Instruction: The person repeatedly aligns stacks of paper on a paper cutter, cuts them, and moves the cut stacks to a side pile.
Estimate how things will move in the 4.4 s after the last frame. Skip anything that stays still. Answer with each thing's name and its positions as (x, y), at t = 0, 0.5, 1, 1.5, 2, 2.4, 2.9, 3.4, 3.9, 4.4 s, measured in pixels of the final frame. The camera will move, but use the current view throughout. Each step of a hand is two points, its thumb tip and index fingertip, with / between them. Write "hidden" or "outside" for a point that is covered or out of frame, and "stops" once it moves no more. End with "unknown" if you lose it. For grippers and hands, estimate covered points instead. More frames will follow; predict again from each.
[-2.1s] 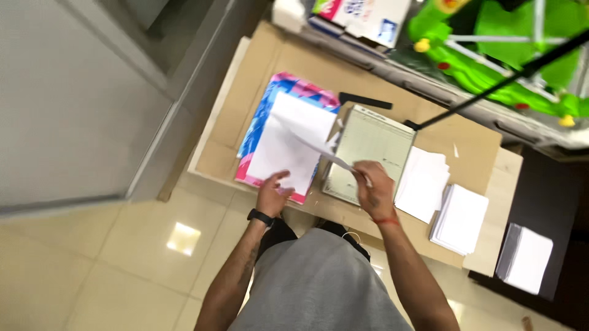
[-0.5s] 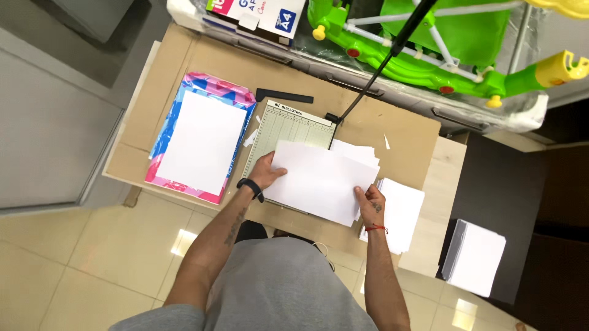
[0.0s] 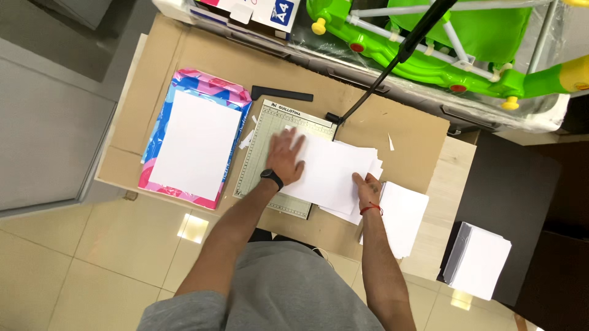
black paper cutter lever: (396, 61) (396, 61) (396, 61) (396, 61) (396, 61) (396, 61) (396, 61) (396, 40) (322, 169) (316, 180)
white paper sheets: (327, 172) (327, 174) (327, 174) (328, 174) (326, 172) (326, 172) (325, 164) (326, 161) (323, 160) (320, 163)
left hand: (303, 161)/(305, 133) (314, 164)/(314, 137) (315, 163)/(316, 136) (316, 163)/(316, 137) (317, 163)/(317, 136) (318, 164)/(318, 137) (320, 159)/(321, 134) (322, 156)/(325, 130) (316, 150)/(323, 132) (317, 157)/(323, 137)
right hand: (353, 174)/(357, 175) (354, 171)/(358, 173) (357, 171)/(363, 174) (356, 170)/(365, 172) (359, 171)/(362, 174) (359, 171)/(364, 173) (366, 174)/(372, 178) (394, 1)/outside (301, 214)/(317, 210) (302, 217)/(299, 224)

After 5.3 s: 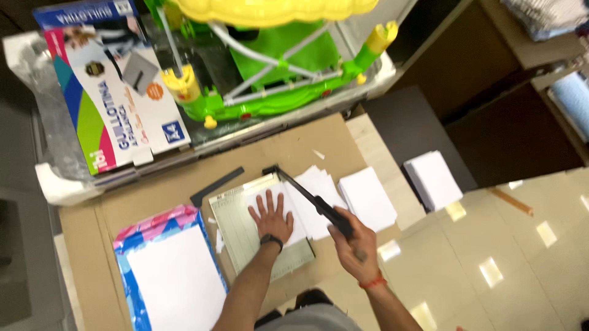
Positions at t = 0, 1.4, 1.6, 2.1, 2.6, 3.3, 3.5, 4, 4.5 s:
black paper cutter lever: (315, 201) (303, 109) stops
white paper sheets: (293, 210) (312, 210) (315, 204) (319, 201) stops
left hand: (291, 212)/(280, 192) (326, 212)/(307, 196) (341, 233)/(325, 214) (331, 286)/(327, 285) outside outside stops
right hand: (331, 227)/(336, 210) (331, 217)/(330, 214) (338, 209)/(339, 207) (287, 272)/(298, 268) outside/(214, 327) (212, 325)/(194, 319) (212, 330)/(194, 317) stops

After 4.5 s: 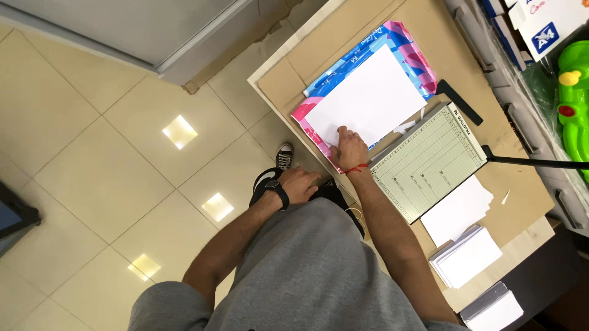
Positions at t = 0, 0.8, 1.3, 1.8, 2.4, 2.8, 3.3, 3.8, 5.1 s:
white paper sheets: (365, 101) (368, 103) (367, 103) (368, 102) (368, 103) (370, 104) (445, 180) (442, 213) (457, 209)
left hand: (317, 189)/(319, 178) (317, 189)/(318, 181) (317, 187)/(318, 184) (315, 187)/(318, 181) (316, 188)/(320, 181) (321, 185)/(325, 177) (378, 136)/(376, 81) (418, 178)/(428, 175) (451, 184)/(471, 169)
right hand: (332, 149)/(339, 134) (331, 150)/(340, 126) (332, 148)/(334, 124) (323, 146)/(338, 123) (327, 146)/(339, 122) (334, 143)/(340, 132) (472, 220)/(474, 218) (460, 246)/(471, 244) (467, 220)/(469, 219)

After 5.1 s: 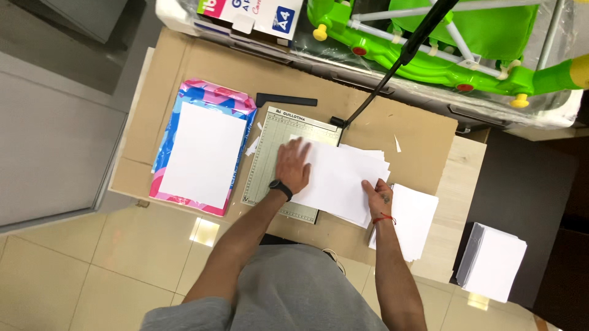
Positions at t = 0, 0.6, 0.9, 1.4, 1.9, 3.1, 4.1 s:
black paper cutter lever: (398, 64) (398, 64) (398, 64) (398, 64) (398, 64) (326, 190) (355, 167)
white paper sheets: (335, 179) (332, 178) (330, 178) (330, 177) (335, 173) (332, 174) (327, 169)
left hand: (309, 162)/(310, 140) (320, 167)/(322, 147) (321, 166)/(322, 145) (322, 167)/(323, 147) (324, 164)/(328, 144) (325, 168)/(326, 144) (324, 164)/(325, 140)
right hand: (362, 181)/(365, 179) (363, 179)/(367, 178) (366, 179)/(369, 178) (369, 182)/(374, 180) (397, 132)/(398, 128) (317, 235)/(309, 240) (348, 191)/(362, 176)

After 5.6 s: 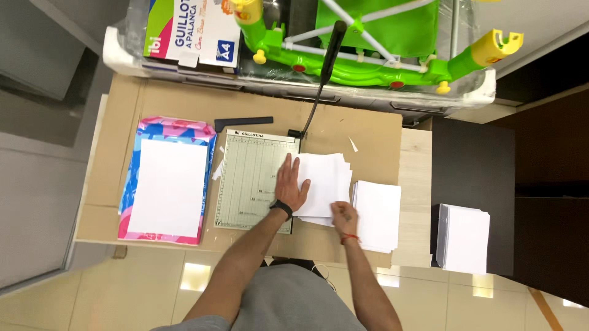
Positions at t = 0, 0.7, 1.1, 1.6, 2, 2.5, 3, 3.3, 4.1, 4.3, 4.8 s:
white paper sheets: (313, 185) (329, 177) stops
white paper sheets: (168, 188) (168, 188) (168, 188) (161, 179) (162, 178) (164, 177) (162, 178) (159, 180) (165, 180) (148, 185) (221, 186)
left hand: (309, 178)/(299, 155) (226, 244)/(230, 238) (149, 289)/(147, 285) (144, 297)/(148, 295) (140, 284)/(145, 281) (142, 302)/(147, 300) (141, 299)/(147, 296) (141, 303)/(146, 301) (135, 299)/(137, 295) (119, 282)/(119, 275) (156, 194)/(144, 166)
right hand: (332, 204)/(332, 204) (231, 217)/(250, 226) (163, 236)/(162, 218) (160, 236)/(158, 213) (161, 226)/(149, 209) (164, 233)/(152, 210) (158, 227)/(149, 209) (156, 235)/(143, 211) (158, 227)/(156, 216) (144, 209)/(138, 205) (260, 199)/(262, 188)

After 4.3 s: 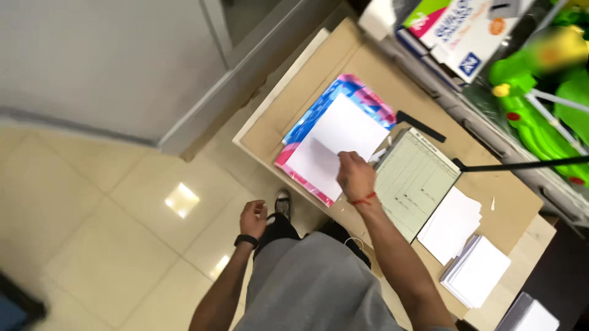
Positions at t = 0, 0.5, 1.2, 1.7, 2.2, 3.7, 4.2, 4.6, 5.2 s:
white paper sheets: (342, 143) (422, 188) (441, 209) (438, 206) (435, 204) (436, 211) stops
left hand: (264, 206)/(263, 199) (390, 167)/(399, 138) (429, 194)/(435, 190) (436, 197)/(432, 188) (431, 199)/(432, 190) (443, 206)/(451, 186) stops
right hand: (344, 165)/(339, 158) (466, 223)/(477, 216) (481, 239)/(488, 235) (477, 234)/(483, 226) (469, 231)/(477, 223) (470, 223)/(470, 225) (467, 222)/(466, 223) (469, 221)/(469, 223) (472, 220)/(472, 222)

